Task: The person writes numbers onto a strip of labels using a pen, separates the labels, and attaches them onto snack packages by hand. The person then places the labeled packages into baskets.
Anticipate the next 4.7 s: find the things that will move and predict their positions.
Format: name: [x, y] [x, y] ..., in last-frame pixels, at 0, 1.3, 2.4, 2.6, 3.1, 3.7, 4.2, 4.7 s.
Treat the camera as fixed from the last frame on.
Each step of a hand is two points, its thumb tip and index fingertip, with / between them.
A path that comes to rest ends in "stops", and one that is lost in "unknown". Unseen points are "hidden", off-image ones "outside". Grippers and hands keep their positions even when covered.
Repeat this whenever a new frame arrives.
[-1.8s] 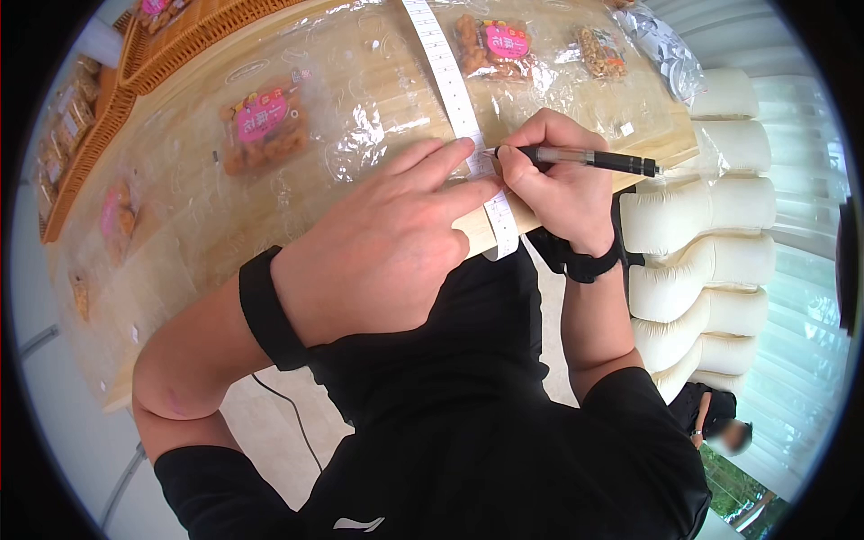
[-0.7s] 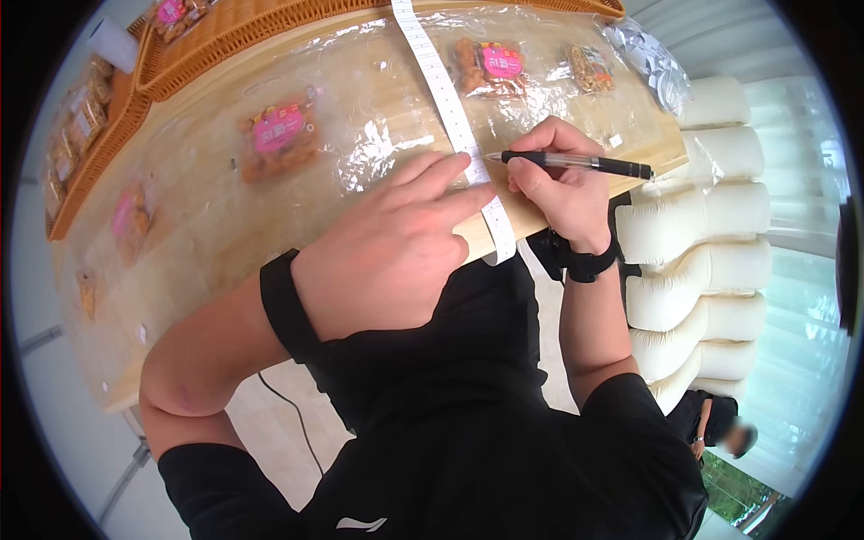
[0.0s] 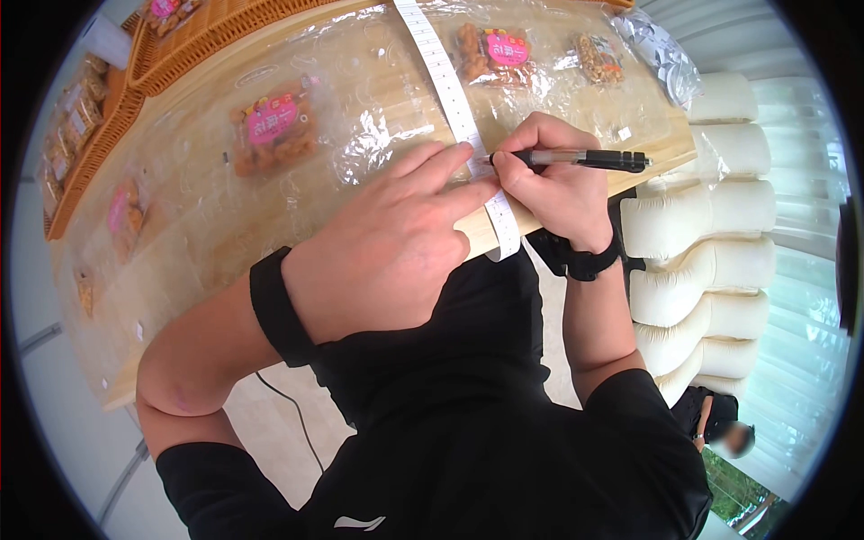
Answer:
black pen: [567, 158] [584, 164] [573, 164] [571, 162] [572, 163] [579, 163] [583, 170] [570, 154]
left hand: [438, 261]/[434, 252] [445, 261]/[440, 247] [450, 274]/[442, 251] stops
right hand: [498, 158]/[505, 159] [520, 156]/[522, 149] [509, 162]/[514, 161] [508, 161]/[513, 160] [507, 162]/[514, 163] [513, 159]/[521, 160] [520, 157]/[526, 149] [507, 153]/[512, 154]

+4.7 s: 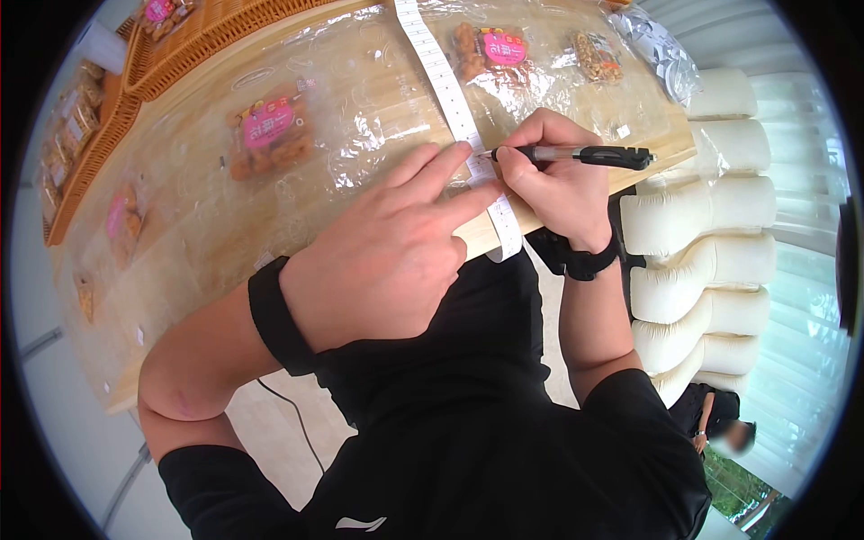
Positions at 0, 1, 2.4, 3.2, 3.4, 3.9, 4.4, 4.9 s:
black pen: [567, 154] [569, 154] [557, 149] [559, 146] [562, 145] [565, 150] [596, 163] [577, 151]
right hand: [504, 154]/[509, 154] [505, 153]/[510, 154] [499, 148]/[503, 141] [495, 144]/[503, 146] [496, 143]/[504, 145] [504, 143]/[513, 148] [535, 143]/[537, 136] [509, 148]/[516, 146]

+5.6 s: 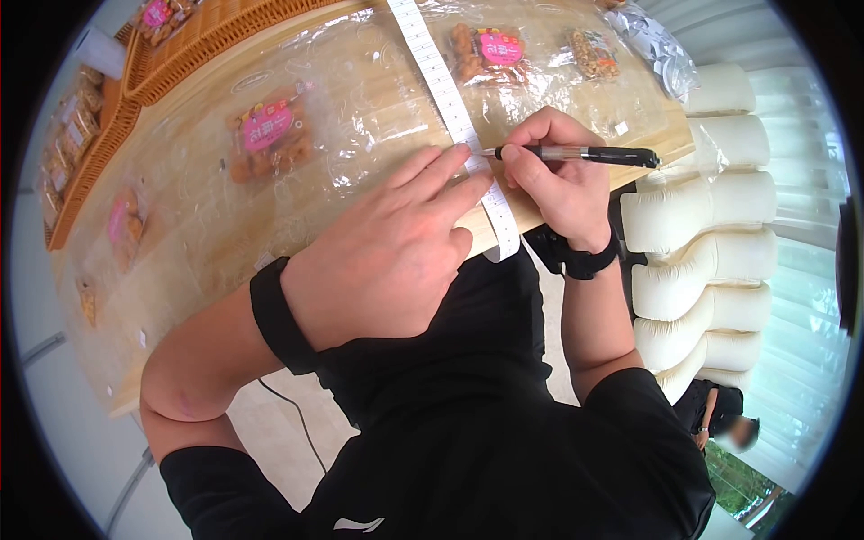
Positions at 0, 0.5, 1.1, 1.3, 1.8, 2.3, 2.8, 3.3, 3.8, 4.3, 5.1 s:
black pen: [571, 154] [563, 156] [562, 156] [563, 155] [568, 154] [591, 154] [565, 148] [561, 155] [562, 154] [565, 154] [571, 151]
right hand: [507, 154]/[511, 152] [497, 158]/[506, 159] [497, 159]/[506, 160] [498, 158]/[507, 159] [503, 154]/[510, 157] [520, 147]/[527, 135] [499, 154]/[507, 155] [495, 158]/[503, 160] [498, 155]/[506, 160] [501, 156]/[508, 161] [504, 154]/[510, 151]

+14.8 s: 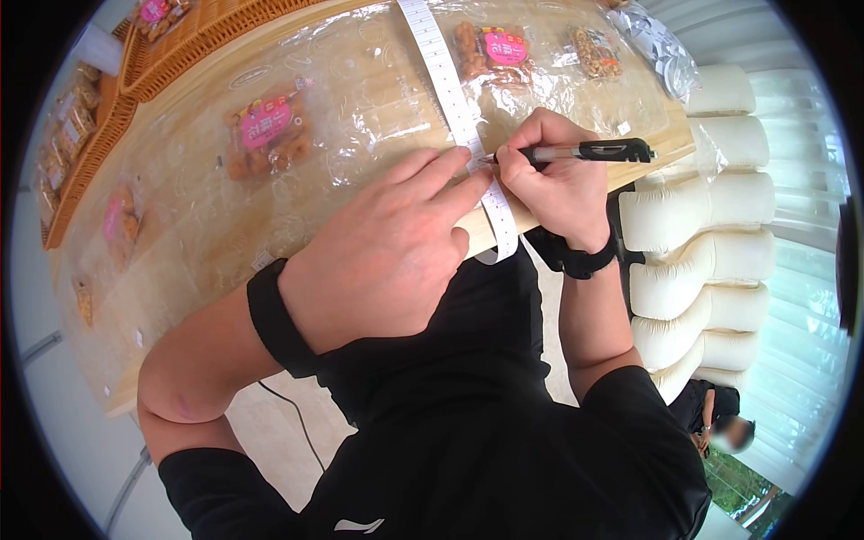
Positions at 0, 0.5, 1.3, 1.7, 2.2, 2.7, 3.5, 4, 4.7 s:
right hand: [503, 155]/[512, 156] [518, 142]/[526, 138] [497, 155]/[508, 155] [497, 155]/[510, 159] [514, 151]/[525, 155] [508, 154]/[511, 146] [500, 154]/[507, 156] [502, 154]/[510, 156] [507, 143]/[518, 147]

